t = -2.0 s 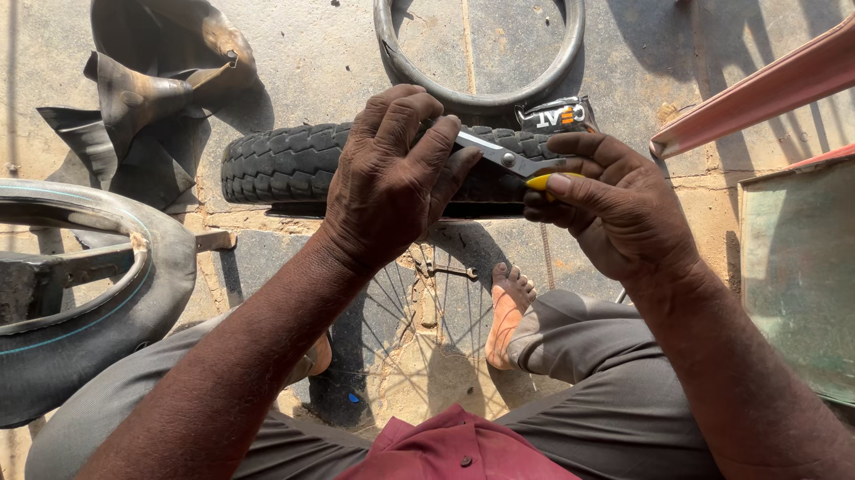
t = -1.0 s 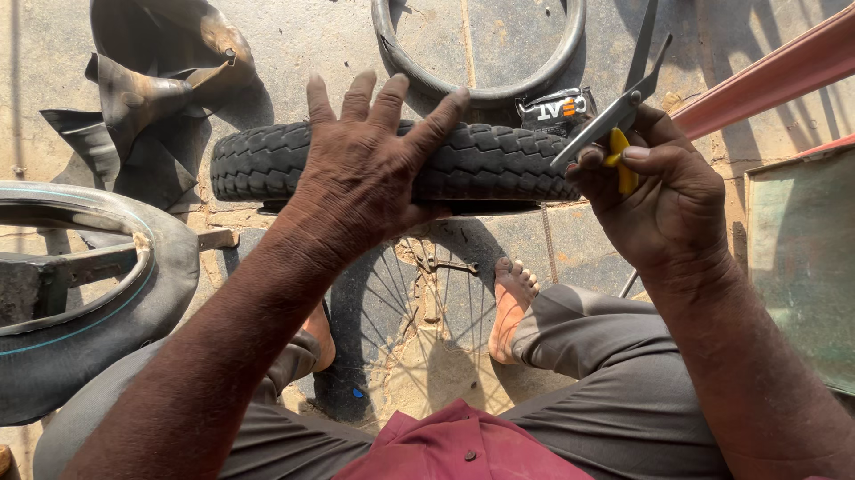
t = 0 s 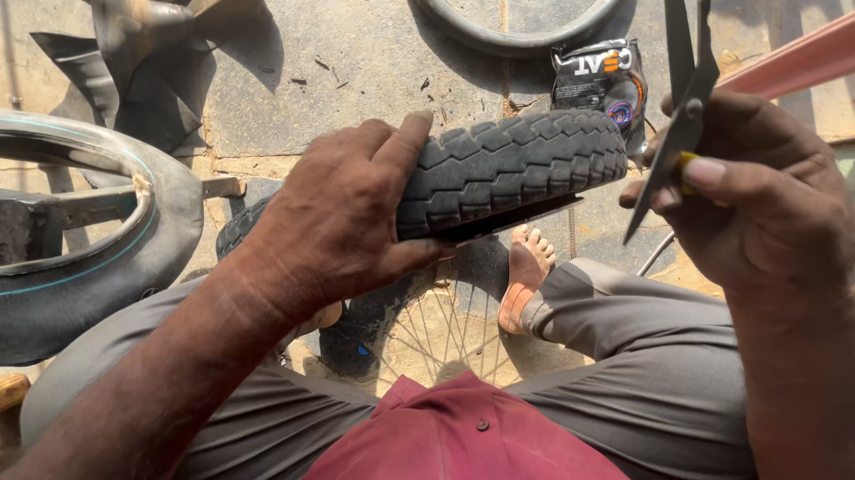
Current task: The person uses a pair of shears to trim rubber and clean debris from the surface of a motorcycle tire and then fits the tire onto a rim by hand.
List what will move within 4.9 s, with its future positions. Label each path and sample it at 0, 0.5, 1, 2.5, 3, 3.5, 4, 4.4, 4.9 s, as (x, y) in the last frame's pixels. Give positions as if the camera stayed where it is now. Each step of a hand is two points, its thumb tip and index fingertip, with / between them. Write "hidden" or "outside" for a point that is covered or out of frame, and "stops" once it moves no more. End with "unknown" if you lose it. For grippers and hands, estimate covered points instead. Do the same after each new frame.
yellow-handled metal shears: (692, 109) (793, 217) (807, 261) (773, 294) (740, 313) (729, 311) (714, 304) (714, 326) (702, 303)
black motorcycle tire on spoked rim: (425, 189) (344, 242) (356, 239) (362, 242) (349, 257) (346, 250) (345, 253) (346, 255) (354, 253)
left hand: (456, 254)/(420, 117) (407, 305)/(349, 212) (376, 302)/(348, 169) (372, 300)/(355, 203) (432, 321)/(397, 200) (434, 315)/(394, 199) (439, 310)/(397, 204) (434, 310)/(397, 187) (440, 306)/(405, 197)
right hand: (702, 169)/(688, 110) (758, 265)/(740, 252) (786, 284)/(781, 292) (794, 302)/(785, 308) (785, 320)/(769, 301) (768, 337)/(764, 293) (767, 312)/(750, 286) (746, 324)/(756, 302) (737, 304)/(768, 311)

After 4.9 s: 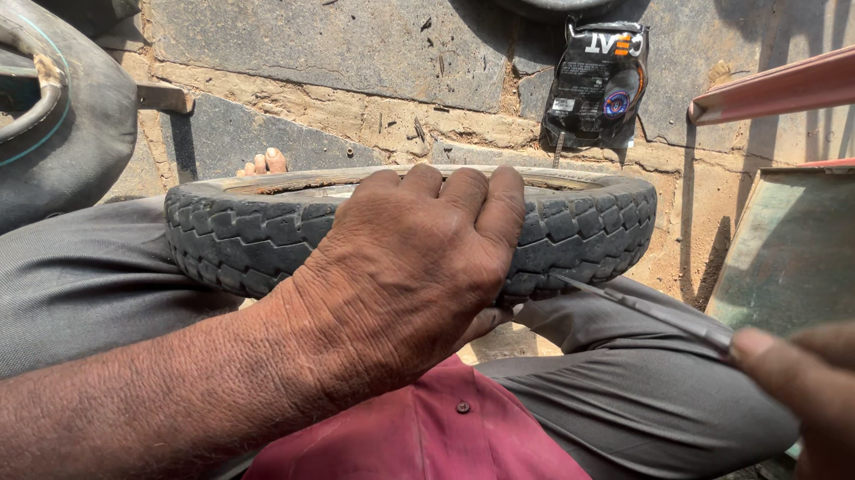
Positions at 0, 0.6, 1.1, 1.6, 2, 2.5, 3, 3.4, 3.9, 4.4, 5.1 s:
yellow-handled metal shears: (708, 336) (692, 226) (727, 271) (780, 173) (736, 137) (693, 157) (774, 176) (679, 119) (618, 137) (638, 211) (595, 185)
black motorcycle tire on spoked rim: (410, 233) (415, 241) (415, 234) (438, 224) (458, 224) (449, 225) (419, 223) (425, 205) (497, 223) (517, 292) (510, 192)
left hand: (498, 312)/(491, 182) (501, 308)/(504, 198) (489, 319)/(484, 189) (496, 312)/(508, 163) (483, 331)/(514, 170) (461, 319)/(525, 169) (462, 336)/(512, 196) (488, 313)/(459, 130) (536, 312)/(535, 114) (552, 252)/(431, 143) (479, 187)/(467, 187)
right hand: (748, 346)/(767, 355) (719, 207)/(708, 194) (778, 265)/(739, 253) (784, 185)/(757, 172) (792, 146)/(776, 109) (746, 164)/(725, 143) (753, 202)/(739, 210) (732, 163)/(706, 93) (655, 165)/(638, 140) (634, 240)/(627, 215) (571, 243)/(555, 208)

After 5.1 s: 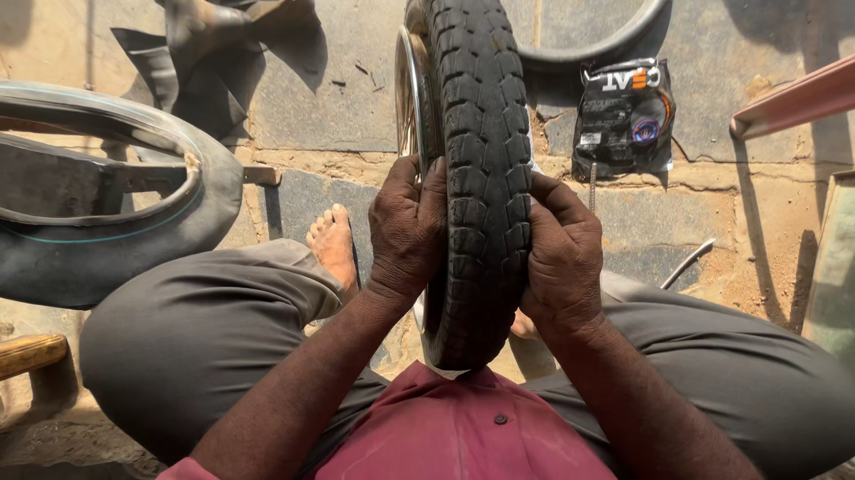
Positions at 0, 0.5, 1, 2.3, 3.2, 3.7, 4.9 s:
yellow-handled metal shears: (533, 149) (532, 143) hidden (522, 157) (524, 166) (542, 170) hidden
black motorcycle tire on spoked rim: (470, 167) (474, 172) (467, 179) (467, 196) (468, 196) (479, 188) (484, 185)
left hand: (443, 165)/(443, 173) (439, 176)/(453, 207) (428, 162)/(456, 191) (418, 151)/(422, 152) (420, 155)/(428, 159) (442, 165)/(443, 155) (441, 183)/(459, 170)
right hand: (523, 197)/(511, 175) (524, 173)/(512, 153) (494, 231)/(483, 218) (540, 191)/(530, 173) (537, 199)/(526, 179) (544, 196)/(534, 177) (543, 193)/(534, 177)

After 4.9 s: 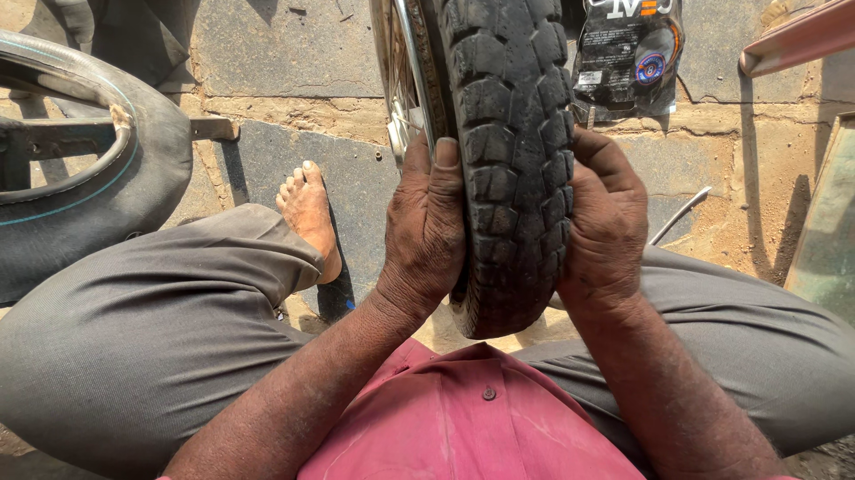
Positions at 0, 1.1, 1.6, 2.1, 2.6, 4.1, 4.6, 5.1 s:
yellow-handled metal shears: hidden (555, 125) (736, 77) (812, 246) (791, 254) (853, 313) (808, 264) (626, 124)
black motorcycle tire on spoked rim: (494, 149) (485, 179) (485, 186) (483, 187) (490, 190) (503, 192) (495, 201) (499, 186)
left hand: (447, 149)/(464, 130) (416, 119)/(439, 87) (409, 118)/(433, 83) (409, 116)/(439, 94) (424, 123)/(437, 87) (454, 147)/(447, 104) (439, 143)/(440, 96) (436, 129)/(445, 113)
right hand: (564, 159)/(553, 138) (569, 171)/(554, 144) (703, 161)/(725, 110) (813, 263)/(808, 250) (802, 258)/(789, 257) (839, 315)/(831, 314) (827, 263)/(816, 257) (652, 145)/(623, 129)

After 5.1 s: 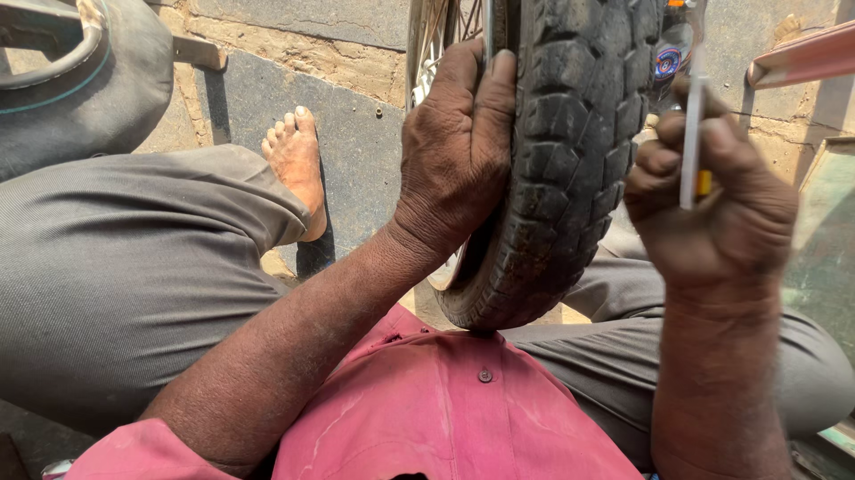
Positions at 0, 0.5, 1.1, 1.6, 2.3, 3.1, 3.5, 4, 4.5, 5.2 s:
yellow-handled metal shears: (696, 100) (607, 186) hidden hidden hidden hidden hidden (617, 185) (575, 129) (550, 108)
black motorcycle tire on spoked rim: (554, 147) (554, 126) (550, 127) (550, 128) (572, 153) (570, 141) (561, 141) (565, 140) (525, 79) (501, 62)
left hand: (504, 70)/(507, 58) (512, 69)/(497, 45) (506, 74)/(477, 88) (503, 99)/(492, 143) (521, 80)/(517, 135) (529, 90)/(529, 72) (525, 100)/(502, 73) (523, 85)/(511, 91) (495, 74)/(501, 74) (477, 101)/(471, 116)
right hand: (721, 125)/(689, 105) (604, 135)/(572, 125) (578, 164)/(567, 146) (550, 186)/(563, 164) (642, 132)/(598, 116) (638, 129)/(605, 121) (627, 130)/(594, 122) (625, 119)/(595, 116) (596, 121)/(562, 92) (568, 127)/(538, 101)

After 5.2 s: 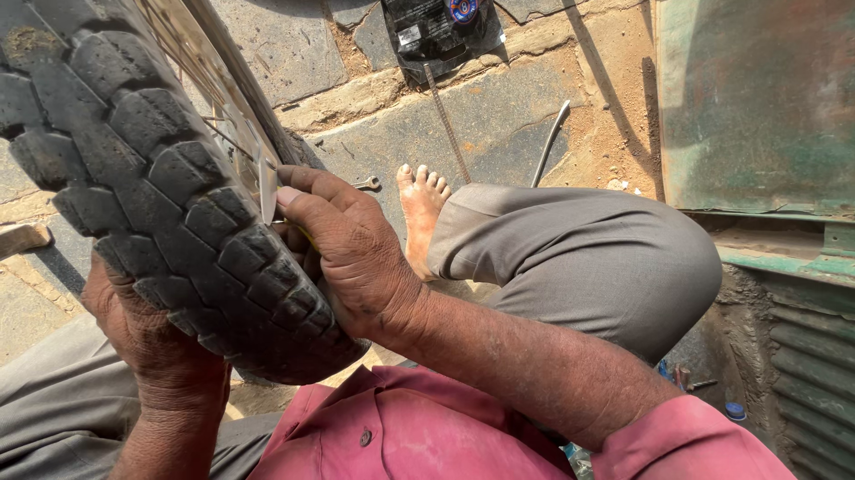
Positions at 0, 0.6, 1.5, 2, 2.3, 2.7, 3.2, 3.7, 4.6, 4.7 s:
yellow-handled metal shears: (267, 184) (591, 86) (497, 81) (370, 103) (341, 139) (338, 161) hidden hidden hidden hidden
black motorcycle tire on spoked rim: (167, 187) (235, 243) (255, 240) (250, 229) (249, 217) (266, 195) (258, 174) (249, 178) stops
left hand: (142, 249)/(185, 241) (132, 230)/(189, 229) (156, 229)/(210, 218) (150, 234)/(199, 210) (157, 234)/(196, 208) (184, 236)/(219, 227) (198, 243)/(250, 225) (189, 238)/(248, 241) stops
right hand: (288, 196)/(261, 179) (550, 44)/(530, 25) (524, 78)/(519, 74) (378, 143)/(349, 102) (355, 179)/(319, 137) (349, 183)/(312, 159) (324, 195)/(303, 200) (308, 225)/(293, 212) stops

